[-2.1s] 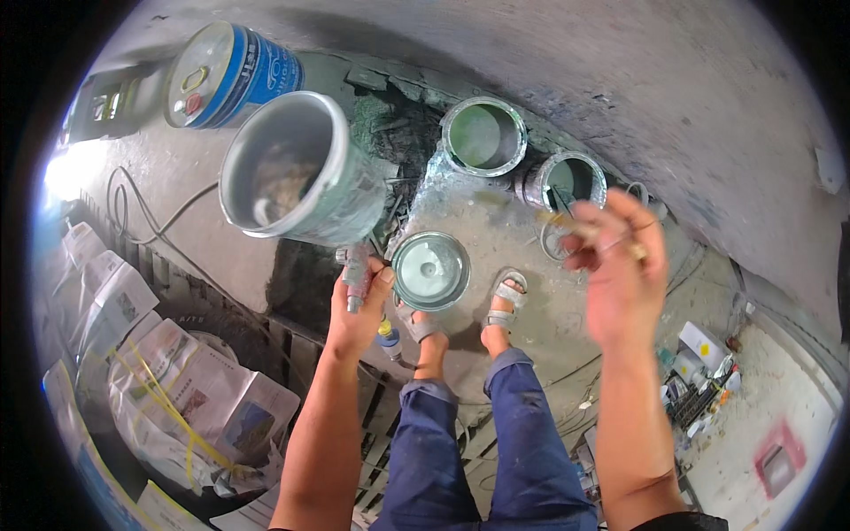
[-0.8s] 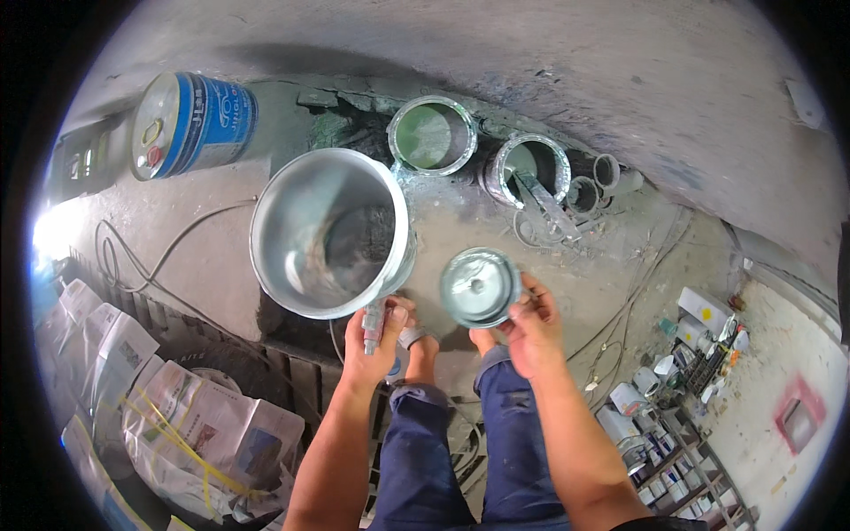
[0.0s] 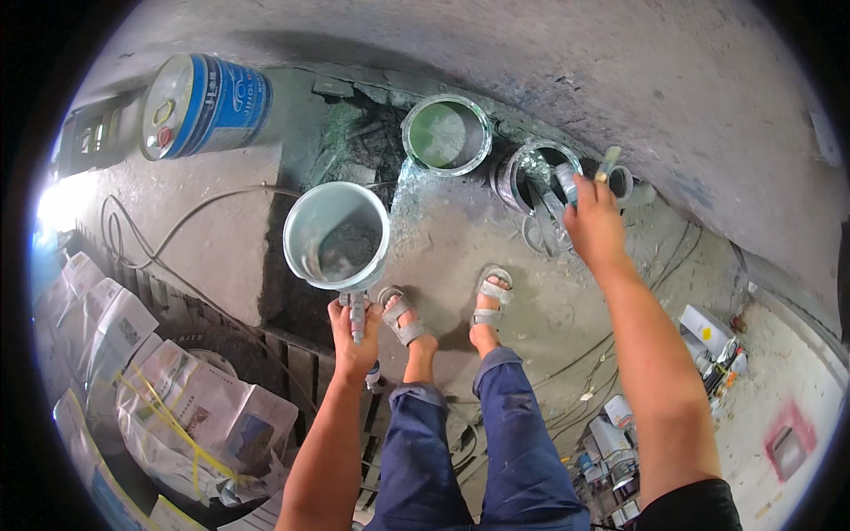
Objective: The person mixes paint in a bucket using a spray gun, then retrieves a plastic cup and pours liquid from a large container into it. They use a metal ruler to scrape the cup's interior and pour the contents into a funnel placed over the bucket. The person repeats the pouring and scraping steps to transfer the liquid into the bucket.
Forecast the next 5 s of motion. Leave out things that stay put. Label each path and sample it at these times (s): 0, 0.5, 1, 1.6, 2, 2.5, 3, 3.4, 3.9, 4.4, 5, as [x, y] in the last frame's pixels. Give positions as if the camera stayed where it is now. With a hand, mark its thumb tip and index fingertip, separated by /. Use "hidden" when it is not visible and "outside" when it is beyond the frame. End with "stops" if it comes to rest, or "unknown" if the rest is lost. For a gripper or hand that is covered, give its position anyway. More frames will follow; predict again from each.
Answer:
spray gun with metal cup: [345, 265] [312, 218] [305, 230] [400, 299] [431, 230] [468, 197] [463, 212] [402, 232] [327, 253] [271, 253] [199, 300]
round spray cup lid: [568, 183] [594, 187] [593, 201] [625, 247] [644, 313] [639, 332] [636, 315] [612, 203] [600, 226] [504, 190] [225, 279]
small wooden-handled paintbrush: [606, 169] [631, 175] [634, 194] hidden hidden hidden hidden hidden hidden hidden hidden
left hand: [373, 309]/[365, 309] [348, 259]/[339, 258] [338, 272]/[327, 272] [410, 325]/[402, 321] [422, 306]/[417, 292] [443, 275]/[426, 241] [444, 292]/[426, 271] [402, 314]/[386, 297] [354, 308]/[346, 300] [302, 292]/[291, 294] [227, 312]/[232, 311]
right hand: [573, 208]/[578, 176] [594, 211]/[608, 180] [591, 229]/[609, 199] [639, 276]/[650, 265] [653, 337]/[657, 327] [645, 352]/[650, 343] [645, 333]/[655, 322] [622, 223]/[642, 204] [618, 240]/[638, 232] [528, 208]/[552, 182] [223, 269]/[230, 242]

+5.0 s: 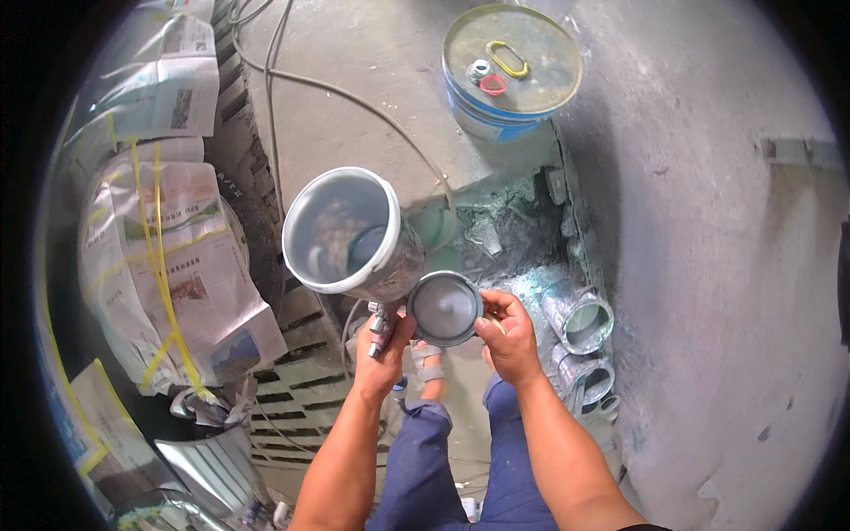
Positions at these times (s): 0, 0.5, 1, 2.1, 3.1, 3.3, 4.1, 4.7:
spray gun with metal cup: [372, 265] [368, 324] [413, 330] outside outside outside outside [529, 440]
round spray cup lid: [445, 308] [428, 320] hidden outside outside outside outside [521, 459]
left hand: [410, 322]/[408, 319] [408, 345]/[399, 345] [406, 374]/[408, 361] outside outside outside [480, 511]/[483, 506] [500, 416]/[500, 412]
right hand: [476, 324]/[481, 294] [546, 131]/[535, 104] [530, 288]/[527, 272] outside outside outside outside [505, 464]/[503, 459]

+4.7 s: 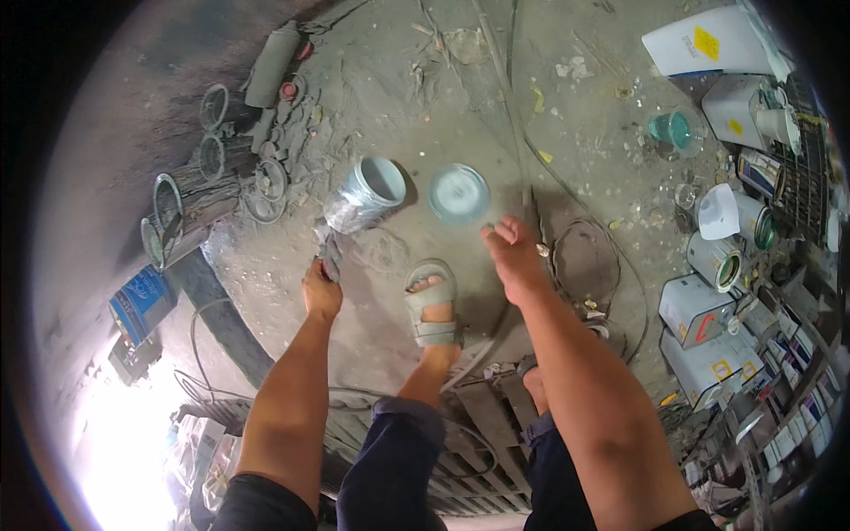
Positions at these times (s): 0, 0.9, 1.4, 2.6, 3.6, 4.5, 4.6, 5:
left hand: [327, 268]/[326, 266] [387, 433]/[372, 393] [516, 516]/[521, 467] [671, 500]/[662, 483] [714, 485]/[711, 479] unknown
right hand: [483, 234]/[502, 224] [536, 511]/[546, 488] outside outside outside outside outside outside

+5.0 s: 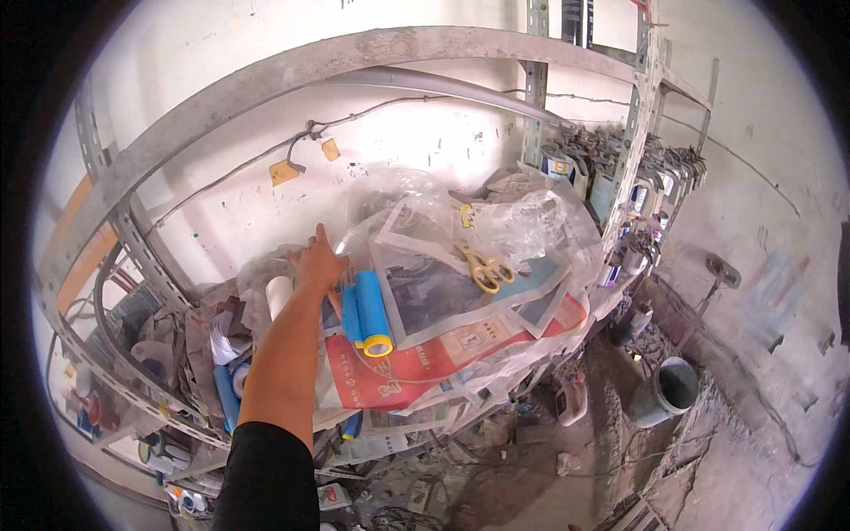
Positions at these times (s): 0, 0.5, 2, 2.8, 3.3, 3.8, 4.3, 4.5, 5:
clear plastic cup: hidden hidden [353, 400] outside outside outside outside outside outside
clear plastic bag sleeve: [379, 219] [436, 242] [317, 247] hidden hidden hidden hidden hidden hidden
left hand: [349, 261]/[319, 225] [368, 266]/[371, 213] [357, 429]/[349, 375] outside outside outside outside outside outside
right hand: outside/[574, 524] [538, 440]/[541, 419] [475, 436]/[469, 425] outside outside outside outside outside outside

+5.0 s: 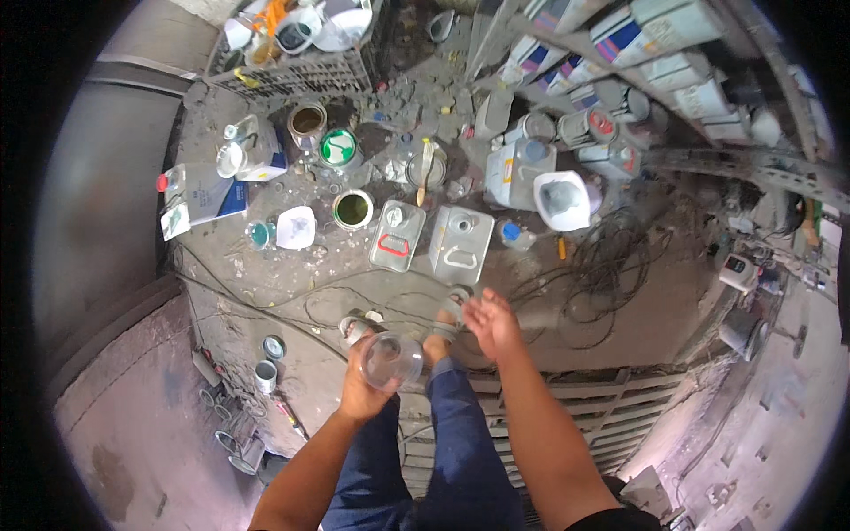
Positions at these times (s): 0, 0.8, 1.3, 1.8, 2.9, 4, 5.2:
clear plastic cup: [392, 361] [415, 320] [422, 323] [461, 286] [465, 275] stops
left hand: [398, 379]/[374, 339] [419, 341]/[397, 305] [426, 342]/[407, 306] [458, 304]/[445, 267] [239, 346]/[239, 345] [239, 251]/[240, 243] [167, 178]/[165, 176]
right hand: [484, 299]/[484, 291] [471, 263]/[479, 263] [477, 247]/[490, 244] [478, 241]/[500, 236] [456, 416]/[461, 397] [361, 441]/[371, 431] [366, 437]/[375, 428]

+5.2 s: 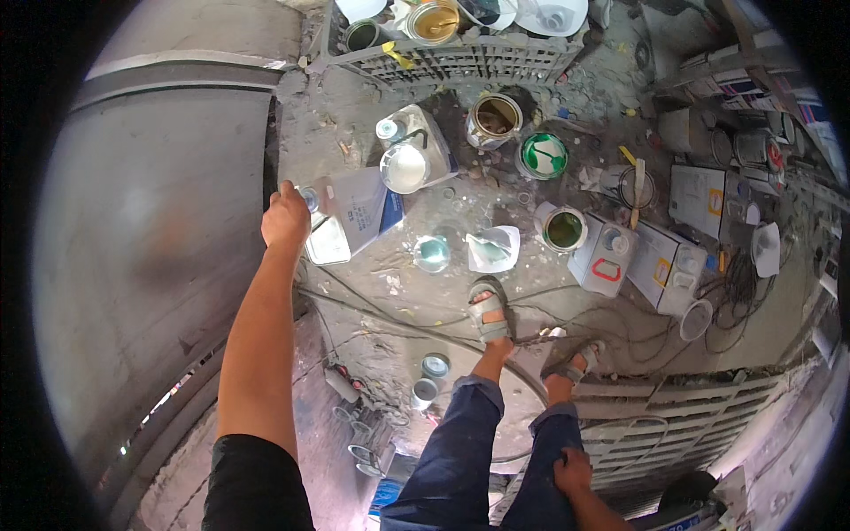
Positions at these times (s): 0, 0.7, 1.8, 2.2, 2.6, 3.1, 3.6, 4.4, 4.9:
large white and blue rectangular can: [349, 215] [349, 215] [349, 215] [349, 215] [344, 218] [361, 363] [578, 431] [651, 409] [656, 406]
red screw cap: hidden [297, 204] [294, 207] [300, 221] [328, 238] [367, 451] outside [705, 442] [698, 412]
left hand: [296, 195]/[290, 192] [305, 206]/[291, 195] [285, 202]/[283, 207] [296, 219]/[301, 220] [330, 238]/[324, 242] [352, 444]/[352, 439] outside [697, 443]/[698, 439] [694, 411]/[690, 409]
right hand: [559, 463]/[565, 452] [557, 461]/[563, 450] [557, 461]/[563, 450] [556, 462]/[562, 452] [555, 461]/[562, 451] [563, 432]/[568, 422] [622, 391]/[617, 379] [650, 442]/[645, 436] [659, 443]/[653, 439]

